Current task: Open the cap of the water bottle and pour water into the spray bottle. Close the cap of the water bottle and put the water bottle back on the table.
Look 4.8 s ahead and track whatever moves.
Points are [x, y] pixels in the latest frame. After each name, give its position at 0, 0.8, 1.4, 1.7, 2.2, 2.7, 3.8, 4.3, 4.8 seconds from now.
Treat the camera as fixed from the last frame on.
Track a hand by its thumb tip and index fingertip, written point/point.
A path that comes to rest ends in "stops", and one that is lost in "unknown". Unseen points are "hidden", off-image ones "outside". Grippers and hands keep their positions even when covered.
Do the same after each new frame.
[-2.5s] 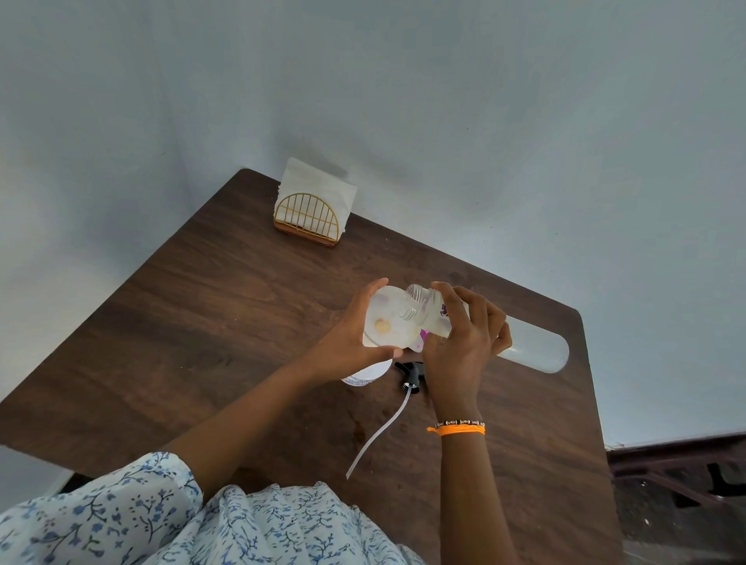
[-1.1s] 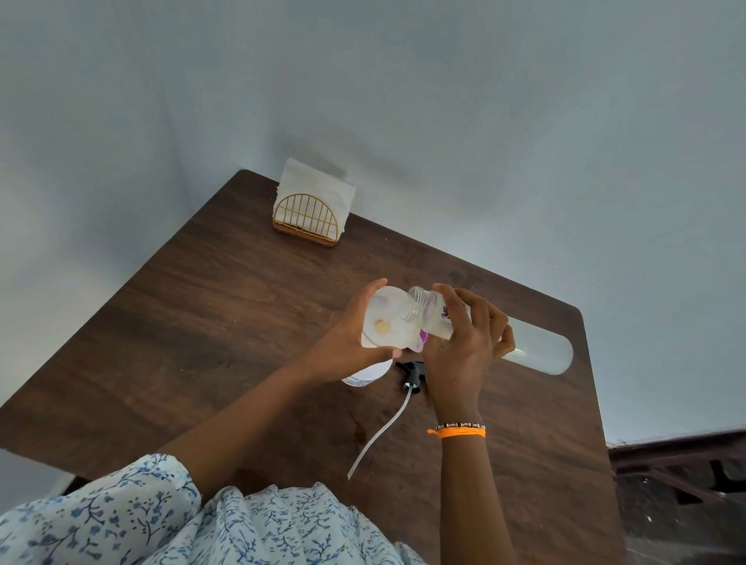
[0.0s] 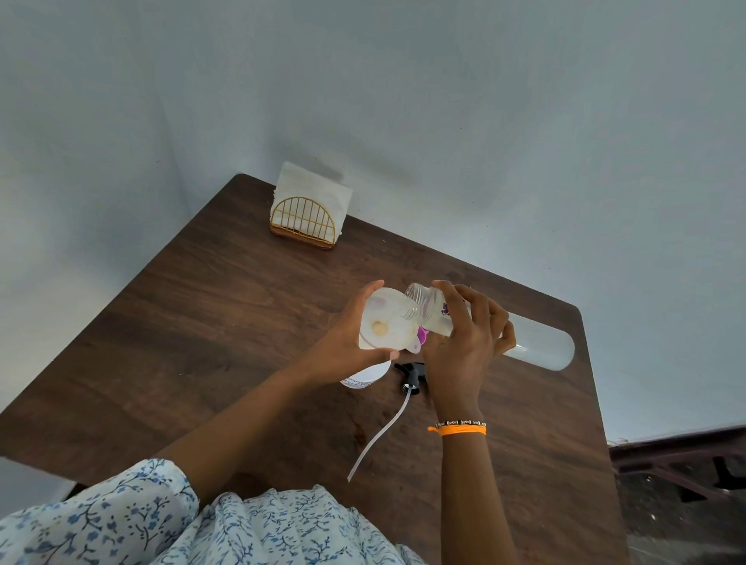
clear tall water bottle: [495, 327] [495, 328] [493, 330] [494, 330] [495, 330] [495, 329] [480, 328] [461, 287] [478, 228]
left hand: [402, 351]/[385, 280] [402, 352]/[385, 279] [402, 350]/[386, 280] [402, 350]/[386, 280] [402, 350]/[386, 279] [402, 351]/[386, 279] [402, 353]/[388, 281] [408, 353]/[383, 267] [425, 285]/[397, 221]
right hand: [431, 321]/[439, 284] [433, 327]/[437, 286] [420, 330]/[433, 290] [417, 328]/[434, 290] [422, 325]/[436, 288] [424, 327]/[435, 288] [426, 318]/[449, 282] [438, 275]/[481, 251] [483, 205]/[520, 185]

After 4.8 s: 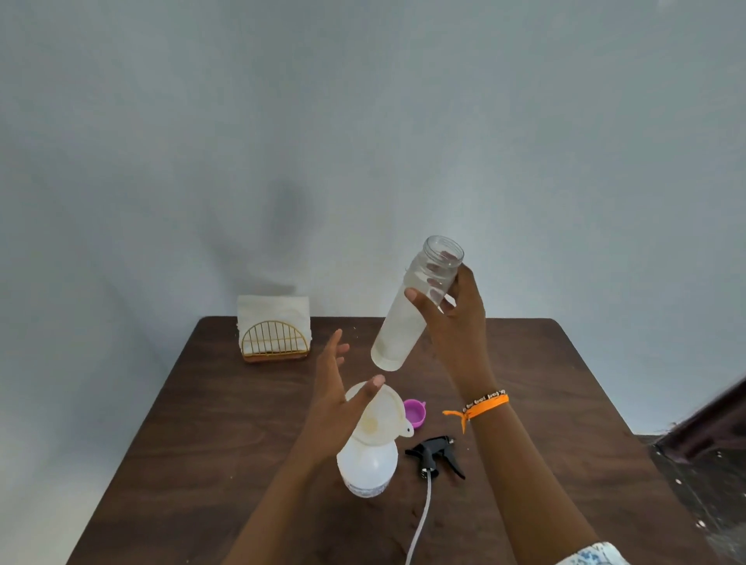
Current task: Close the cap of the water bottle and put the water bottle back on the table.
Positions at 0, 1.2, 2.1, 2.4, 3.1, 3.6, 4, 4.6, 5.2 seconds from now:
clear tall water bottle: [413, 309] [381, 300] [374, 271] [381, 248] [382, 229] [366, 221] [366, 228] [361, 228] [390, 225]
purple bottle cap: [413, 412] [408, 412] [428, 210] [426, 124] [394, 102] [369, 93] [372, 114] [364, 116] [406, 97]
left hand: [389, 375]/[345, 325] [400, 338]/[370, 308] [394, 304]/[362, 277] [403, 283]/[368, 255] [410, 261]/[377, 229] [387, 248]/[360, 218] [389, 252]/[357, 221] [384, 253]/[353, 219] [402, 256]/[389, 216]
right hand: [408, 291]/[432, 261] [405, 425]/[401, 391] [416, 223]/[443, 204] [414, 145]/[434, 116] [397, 123]/[379, 86] [415, 96]/[426, 74] [449, 85]/[448, 79] [445, 93]/[436, 94] [420, 97]/[405, 90]

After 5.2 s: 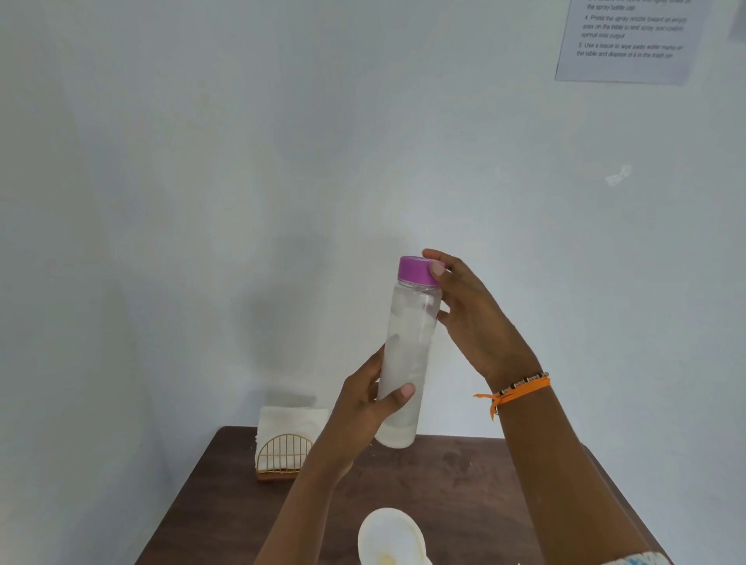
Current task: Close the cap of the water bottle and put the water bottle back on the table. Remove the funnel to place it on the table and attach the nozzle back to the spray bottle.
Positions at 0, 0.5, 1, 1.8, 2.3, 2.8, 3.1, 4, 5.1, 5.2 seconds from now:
clear tall water bottle: [408, 355] [414, 357] [410, 355] [399, 402] [364, 428] stops
purple bottle cap: [418, 270] [436, 271] [430, 277] [405, 349] [373, 393] [361, 392] stops
white plastic funnel: [390, 544] [390, 544] [390, 544] [390, 544] [390, 544] [390, 544] [390, 544] [390, 544] [420, 540] [425, 540]
left hand: [418, 381]/[406, 344] [425, 382]/[418, 352] [423, 381]/[402, 344] [368, 431]/[366, 407] [350, 455]/[348, 437] [346, 444]/[342, 430] [350, 444]/[347, 430] [370, 516]/[375, 498] outside/[387, 551] outside/[388, 552]
right hand: [429, 266]/[418, 255] [419, 272]/[411, 258] [407, 273]/[415, 260] [387, 356]/[404, 336] [357, 406]/[373, 381] [347, 409]/[362, 384] [351, 409]/[369, 384] [411, 478]/[405, 471] [435, 545]/[425, 532] [439, 545]/[429, 530]

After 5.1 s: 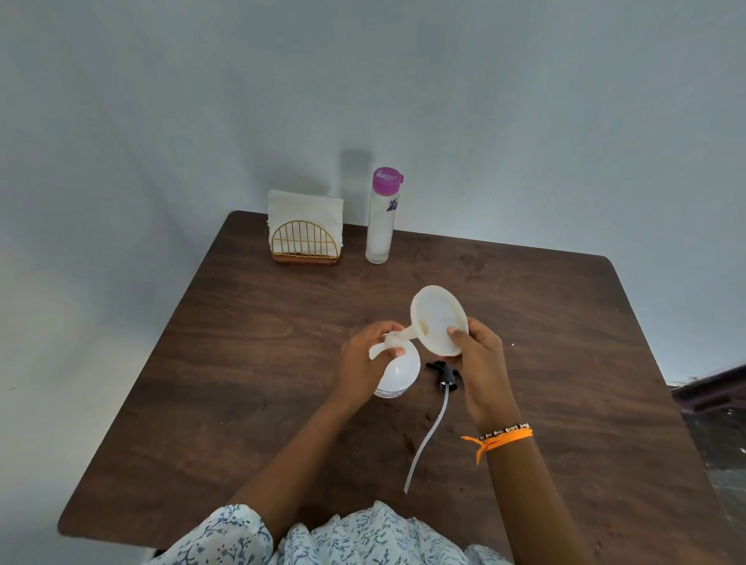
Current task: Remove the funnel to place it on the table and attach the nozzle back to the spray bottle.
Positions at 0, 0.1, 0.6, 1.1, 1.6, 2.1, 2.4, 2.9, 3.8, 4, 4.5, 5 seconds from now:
white plastic funnel: [436, 322] [440, 322] [436, 326] [440, 328] [434, 283] [419, 249] [416, 247] [427, 251] stops
black spray nozzle with tube: [445, 375] [445, 375] [445, 375] [445, 375] [445, 375] [445, 375] [445, 375] [445, 375] [448, 350] [463, 305] [484, 224] [422, 301]
left hand: [403, 345]/[399, 326] [403, 346]/[400, 327] [402, 346]/[395, 324] [402, 347]/[398, 326] [389, 310]/[392, 304] [395, 280]/[396, 275] [392, 274]/[394, 272] [384, 297]/[390, 290] [405, 349]/[398, 332] [402, 348]/[398, 333] [404, 350]/[399, 334] [405, 344]/[396, 331]
right hand: [448, 326]/[440, 315] [452, 327]/[443, 314] [443, 331]/[435, 318] [448, 337]/[441, 324] [451, 286]/[443, 271] [440, 252]/[431, 240] [436, 250]/[428, 241] [440, 281]/[443, 271] [442, 354]/[457, 354] [449, 315]/[470, 322] [453, 259]/[490, 257] [398, 325]/[422, 300]

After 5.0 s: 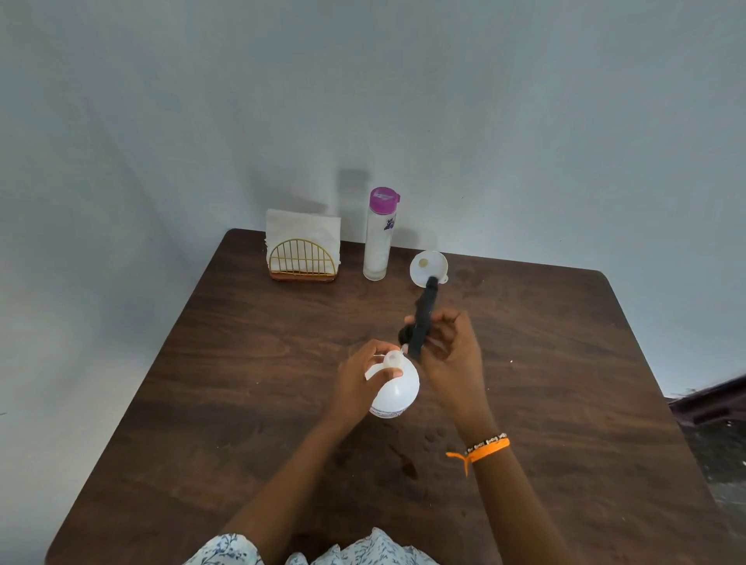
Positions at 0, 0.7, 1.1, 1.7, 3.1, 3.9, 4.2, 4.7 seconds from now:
black spray nozzle with tube: [421, 320] [401, 340] [392, 339] [402, 342] [400, 342] [402, 343] [401, 347] [403, 349]
left hand: [404, 363]/[395, 350] [398, 365]/[394, 347] [395, 364]/[390, 347] [390, 368]/[392, 348] [389, 367]/[390, 351] [396, 381]/[400, 355] [400, 391]/[409, 353] [398, 380]/[402, 348]
right hand: [398, 346]/[421, 320] [393, 364]/[395, 354] [387, 364]/[390, 349] [381, 367]/[394, 352] [382, 371]/[402, 359] [387, 367]/[389, 357] [395, 371]/[386, 353] [395, 373]/[392, 364]

